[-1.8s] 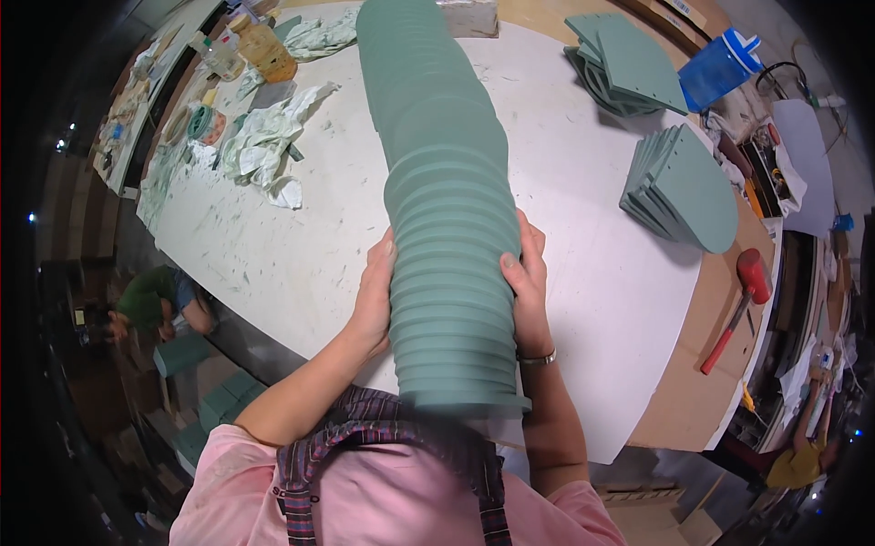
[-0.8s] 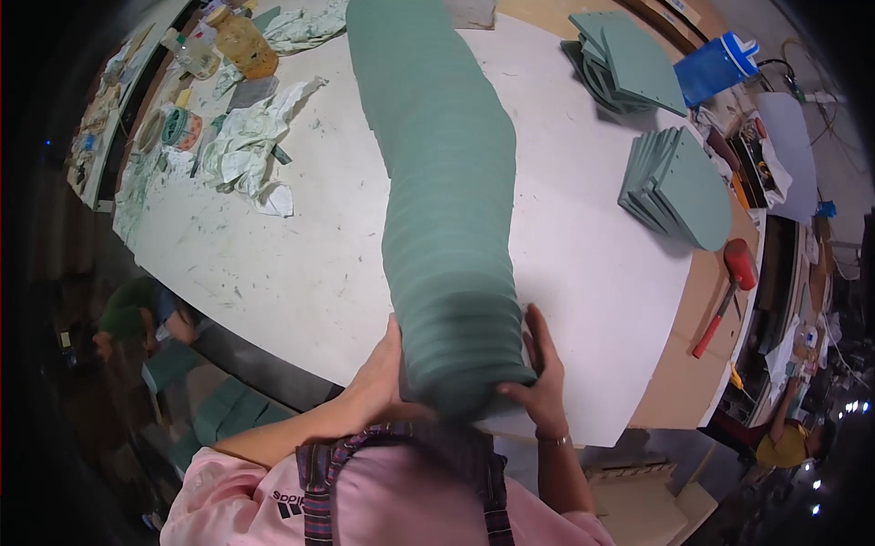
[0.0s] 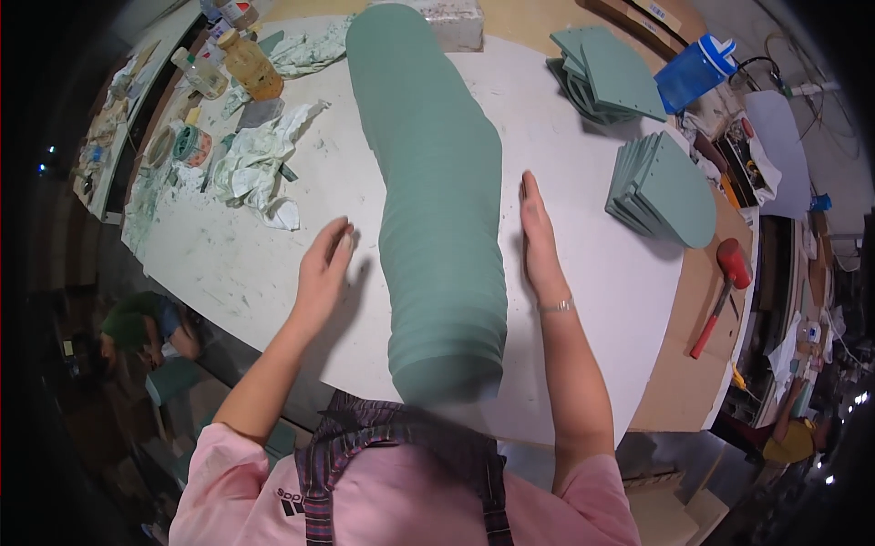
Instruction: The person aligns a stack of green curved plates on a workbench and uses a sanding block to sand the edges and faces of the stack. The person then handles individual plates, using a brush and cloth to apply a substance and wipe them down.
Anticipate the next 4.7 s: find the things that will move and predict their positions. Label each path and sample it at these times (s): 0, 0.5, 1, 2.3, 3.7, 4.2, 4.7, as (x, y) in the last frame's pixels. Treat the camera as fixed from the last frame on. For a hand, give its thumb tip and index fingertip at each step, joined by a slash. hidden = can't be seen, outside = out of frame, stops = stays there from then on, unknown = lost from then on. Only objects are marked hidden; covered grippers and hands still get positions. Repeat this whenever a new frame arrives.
long stack of green plates: (440, 202) (428, 181) (423, 157) (428, 203) (472, 217) (436, 162) (433, 152)
left hand: (347, 240)/(347, 219) (330, 92)/(337, 100) (351, 45)/(376, 53) (337, 98)/(372, 96) (464, 89)/(417, 77) (448, 44)/(420, 33) (393, 16)/(375, 0)
right hand: (522, 199)/(528, 174) (468, 156)/(473, 141) (464, 167)/(470, 146) (447, 386)/(507, 325) (465, 356)/(461, 330) (431, 324)/(439, 300) (441, 316)/(485, 285)

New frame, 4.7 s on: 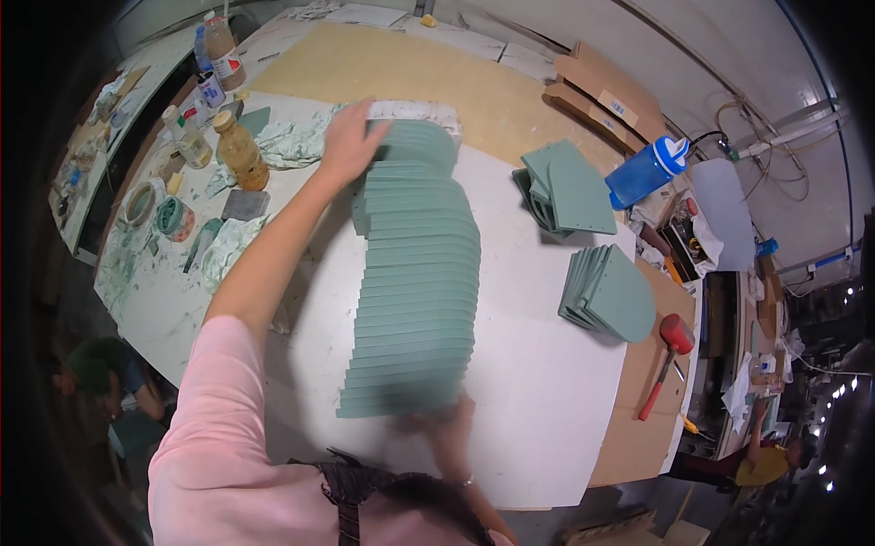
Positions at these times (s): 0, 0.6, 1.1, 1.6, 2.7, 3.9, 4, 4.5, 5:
long stack of green plates: (417, 270) (413, 261) (415, 256) (414, 263) (407, 275) (403, 299) (404, 299) (405, 297) (403, 283)
crumpled stained white rag: (228, 250) (228, 250) (228, 250) (228, 250) (228, 250) (228, 250) (228, 250) (228, 250) (244, 269)
left hand: (387, 127)/(370, 102) (344, 173)/(349, 174) (357, 166)/(382, 175) (362, 167)/(377, 166) (358, 268)/(348, 250) (371, 391)/(351, 350) (359, 382)/(348, 345) (362, 338)/(359, 329) (232, 267)/(223, 252)
right hand: (423, 410)/(458, 382) (476, 194)/(471, 193) (457, 177)/(461, 180) (445, 161)/(466, 160) (463, 268)/(465, 256) (418, 421)/(469, 357) (419, 419)/(472, 354) (409, 400)/(462, 334) (416, 410)/(475, 333)

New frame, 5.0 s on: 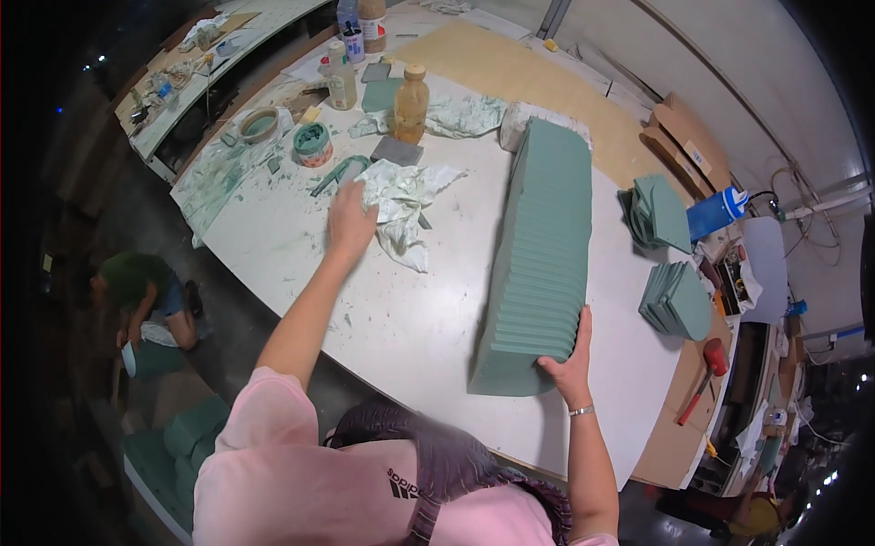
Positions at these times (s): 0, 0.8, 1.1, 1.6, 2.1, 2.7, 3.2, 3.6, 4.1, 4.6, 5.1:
long stack of green plates: (543, 253) (553, 255) (542, 258) (546, 265) (544, 270) (538, 262) (548, 262) (547, 265) stops
gray sanding block: (396, 152) (412, 165) (421, 132) (549, 309) (524, 269) (492, 230) (699, 434) (676, 418) (494, 281) (520, 318) (501, 286)
crumpled stained white rag: (401, 205) (451, 221) stops
left hand: (376, 203)/(371, 186) (395, 169)/(408, 150) (421, 164)/(421, 121) (526, 327)/(555, 297) (510, 292)/(526, 265) (495, 266)/(511, 239) (703, 440)/(724, 412) (676, 423)/(682, 400) (473, 310)/(510, 292) (487, 332)/(525, 319) (479, 311)/(514, 285)

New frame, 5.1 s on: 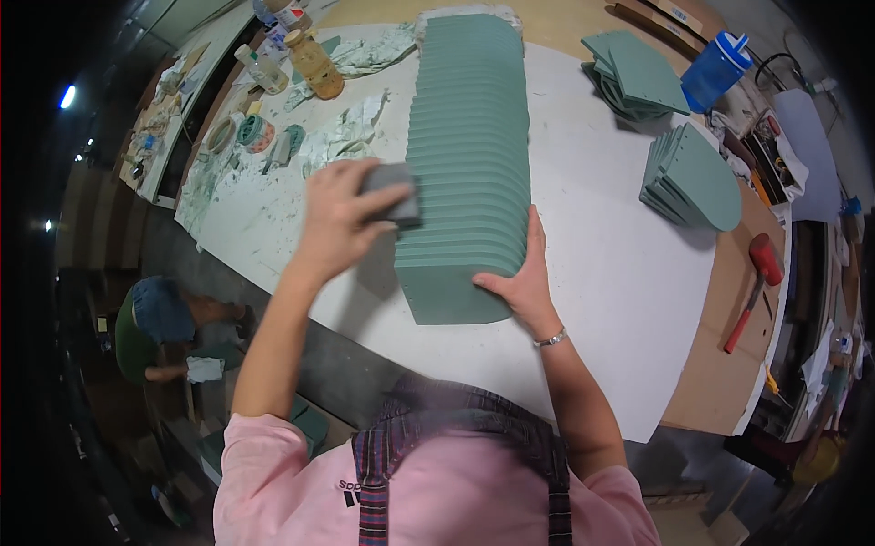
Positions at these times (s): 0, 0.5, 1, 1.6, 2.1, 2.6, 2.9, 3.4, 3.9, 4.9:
long stack of green plates: (468, 164) (470, 165) (468, 164) (467, 162) (462, 165) (467, 164) (469, 166) (476, 162) (480, 162) (495, 147)
gray sanding block: (390, 195) (425, 196) (408, 197) (467, 229) (409, 250) (473, 267) (420, 262) (422, 201) (422, 194) (419, 142)
left hand: (385, 230)/(407, 190) (410, 229)/(439, 195) (411, 229)/(441, 197) (441, 261)/(479, 230) (409, 284)/(440, 251) (445, 292)/(470, 260) (396, 278)/(406, 242) (420, 230)/(429, 198) (405, 205)/(412, 166) (417, 139)/(416, 126)
right hand: (471, 279)/(535, 207) (468, 278)/(535, 204) (470, 279)/(535, 207) (469, 278)/(534, 207) (472, 276)/(534, 206) (469, 272)/(535, 203) (471, 276)/(535, 207) (465, 282)/(532, 204) (476, 275)/(534, 208) (526, 97)/(557, 107)

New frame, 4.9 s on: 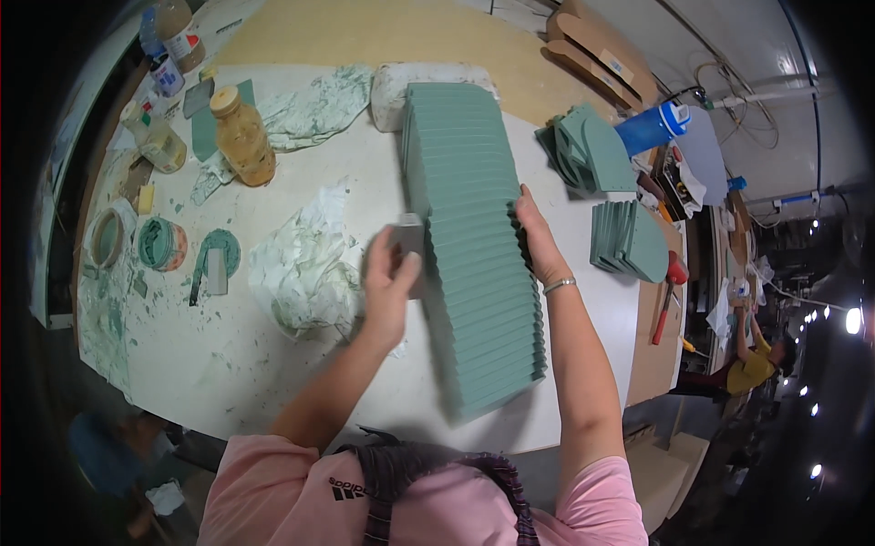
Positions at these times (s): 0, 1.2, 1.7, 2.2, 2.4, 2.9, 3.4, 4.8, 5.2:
gray sanding block: (407, 253) (460, 262) (466, 284) (387, 167) (393, 159) (405, 70) (373, 108) (443, 158) (445, 252)
left hand: (413, 255)/(390, 226) (434, 316)/(458, 299) (428, 298)/(470, 280) (374, 210)/(381, 154) (381, 192)/(383, 137) (397, 89)/(402, 59) (370, 107)/(365, 105) (423, 187)/(447, 142) (421, 303)/(450, 268)
right hand: (521, 199)/(527, 190) (501, 227)/(527, 203) (499, 228)/(527, 191) (449, 239)/(449, 194) (446, 243)/(449, 195) (494, 311)/(528, 255) (522, 176)/(532, 157) (545, 163)/(560, 163) (523, 294)/(544, 244)

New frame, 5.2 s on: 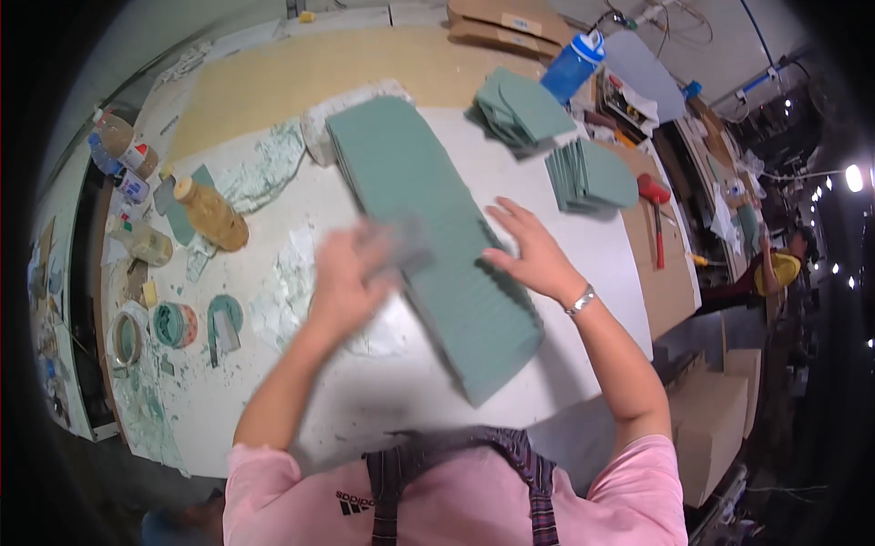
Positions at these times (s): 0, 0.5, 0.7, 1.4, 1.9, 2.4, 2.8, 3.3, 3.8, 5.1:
long stack of green plates: (435, 239) (431, 244) (432, 242) (441, 246) (438, 255) (413, 261) (415, 255) (428, 253) (421, 255) (454, 243)
gray sanding block: (399, 246) (462, 369) (455, 365) (476, 352) (453, 256) (410, 248) (391, 197) (470, 213) (429, 154) (390, 127)
left hand: (396, 297)/(407, 257) (448, 405)/(467, 379) (452, 412)/(472, 386) (440, 344)/(463, 314) (441, 295)/(450, 259) (424, 289)/(428, 248) (408, 242)/(406, 206) (438, 222)/(451, 191) (407, 175)/(435, 153) (385, 149)/(388, 118)
right hand: (488, 259)/(491, 208) (494, 361)/(523, 288) (499, 356)/(524, 286) (498, 358)/(525, 286) (489, 360)/(517, 290) (495, 354)/(509, 277) (496, 362)/(506, 281) (501, 363)/(509, 282) (500, 365)/(506, 283) (502, 258)/(499, 234)

